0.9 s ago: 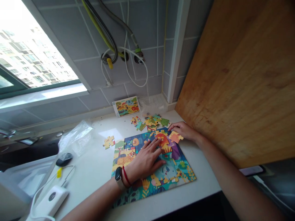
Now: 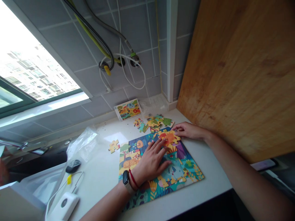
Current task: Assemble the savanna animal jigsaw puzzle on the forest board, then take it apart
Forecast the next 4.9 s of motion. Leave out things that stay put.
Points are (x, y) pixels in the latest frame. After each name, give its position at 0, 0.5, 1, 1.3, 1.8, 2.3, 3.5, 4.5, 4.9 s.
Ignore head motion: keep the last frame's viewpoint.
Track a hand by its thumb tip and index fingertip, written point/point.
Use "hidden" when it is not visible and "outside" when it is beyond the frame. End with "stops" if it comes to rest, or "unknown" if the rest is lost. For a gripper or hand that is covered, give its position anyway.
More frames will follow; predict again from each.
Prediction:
orange lion-body puzzle piece: (172, 137) (173, 137) (174, 136) (177, 139) (177, 139) (177, 141) (178, 143) stops
left hand: (171, 163)/(170, 150) (171, 163)/(170, 151) (170, 163)/(170, 151) (170, 163)/(170, 151) (170, 162)/(170, 150) (170, 163)/(170, 150) (171, 162)/(169, 152) (163, 160)/(171, 151) (164, 161)/(170, 151)
right hand: (173, 135)/(170, 133) (176, 139)/(168, 129) (176, 140)/(183, 138) (179, 146)/(190, 144) (172, 142)/(185, 139) (177, 142)/(181, 138) (182, 117)/(180, 123) (165, 124)/(167, 118) (156, 123)/(157, 118)

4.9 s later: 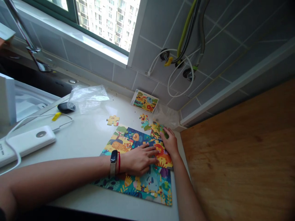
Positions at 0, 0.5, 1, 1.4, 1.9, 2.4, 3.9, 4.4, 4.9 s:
green and yellow puzzle piece: (165, 133) (169, 133) (169, 135) (169, 135) (168, 148) (169, 136) (162, 143) (146, 152) (146, 149)
left hand: (149, 167)/(159, 164) (150, 167)/(158, 163) (153, 169)/(158, 164) (154, 170)/(157, 164) (155, 170)/(158, 164) (155, 169)/(158, 164) (152, 123)/(155, 131) (129, 144)/(134, 140) (130, 145)/(138, 137)
right hand: (161, 132)/(162, 128) (167, 133)/(170, 128) (171, 135)/(175, 133) (170, 136)/(174, 130) (169, 143)/(170, 143) (171, 141)/(173, 133) (163, 141)/(165, 140) (149, 147)/(150, 148) (149, 143)/(150, 146)

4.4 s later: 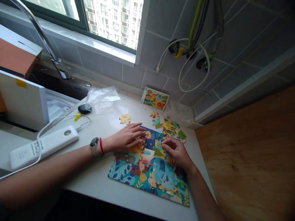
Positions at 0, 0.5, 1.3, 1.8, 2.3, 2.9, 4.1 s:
green and yellow puzzle piece: (159, 150) (159, 147) (148, 152) (148, 152) (148, 149) (146, 149) (145, 146)
yellow-green crocodile puzzle piece: hidden hidden hidden hidden (171, 127) (169, 124) (176, 130)
left hand: (142, 142)/(147, 138) (142, 142)/(150, 135) (145, 159)/(150, 142) (146, 160)/(148, 142) (145, 156)/(149, 141) (143, 156)/(145, 142) (142, 149)/(144, 141)
right hand: (161, 145)/(163, 146) (161, 141)/(163, 144) (154, 148)/(151, 145) (155, 146)/(154, 146) (150, 156)/(153, 142) (165, 126)/(172, 125) (180, 129)/(181, 127)

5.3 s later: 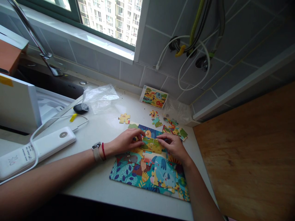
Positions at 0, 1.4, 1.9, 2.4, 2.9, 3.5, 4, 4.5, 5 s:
green and yellow puzzle piece: (147, 144) (147, 145) (147, 145) (147, 145) (147, 146) (148, 150) stops
yellow-green crocodile puzzle piece: (157, 146) (157, 148) (157, 148) (157, 148) (157, 148) (156, 153) stops
left hand: (144, 143)/(144, 138) (144, 143)/(145, 138) (144, 143)/(145, 138) (144, 143)/(145, 138) (144, 144)/(145, 139) (143, 151)/(146, 144) (145, 157)/(150, 152) (146, 157)/(148, 152) (146, 158)/(147, 152)
right hand: (158, 139)/(156, 138) (159, 142)/(157, 137) (159, 142)/(156, 140) (159, 142)/(156, 140) (159, 143)/(156, 141) (156, 146)/(154, 142) (156, 146)/(154, 144) (151, 160)/(150, 143) (151, 161)/(149, 146)

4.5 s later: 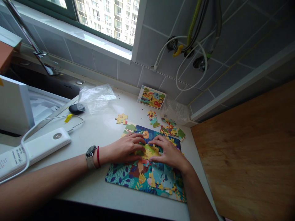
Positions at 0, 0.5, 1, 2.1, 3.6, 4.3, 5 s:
yellow leafy puzzle piece: hidden hidden (172, 131) (174, 132) (186, 138) (181, 142) (176, 142)
left hand: (143, 159)/(146, 153) (143, 159)/(145, 153) (142, 159)/(145, 153) (142, 152)/(146, 144) (141, 147)/(146, 144) (141, 142)/(145, 141) (141, 143)/(145, 142)
right hand: (149, 161)/(147, 144) (148, 163)/(146, 147) (150, 163)/(147, 147) (169, 133)/(172, 128) (184, 137)/(181, 137) (177, 138)/(176, 139) (176, 145)/(178, 141)

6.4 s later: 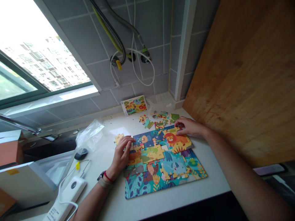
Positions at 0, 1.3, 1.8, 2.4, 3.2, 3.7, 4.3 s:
green and yellow puzzle piece: (147, 155) (150, 155) (132, 143) (130, 141) (126, 140) (132, 149) (139, 158)
yellow-green crocodile puzzle piece: (157, 152) (158, 153) (141, 140) (138, 137) (133, 135) (141, 145) (149, 157)
green puzzle piece with red edge: (159, 125) (159, 125) (159, 125) (159, 125) (158, 133) (158, 142) (158, 137)
left hand: (130, 142)/(135, 143) (153, 162)/(152, 148) (137, 148)/(134, 136) (133, 144)/(131, 135) (129, 143)/(126, 134) (135, 153)/(135, 142) (141, 164)/(142, 154)
right hand: (176, 134)/(175, 128) (169, 125)/(169, 124) (169, 125)/(168, 123) (160, 129)/(158, 124) (160, 137)/(157, 129) (161, 145)/(154, 136) (161, 137)/(157, 133)

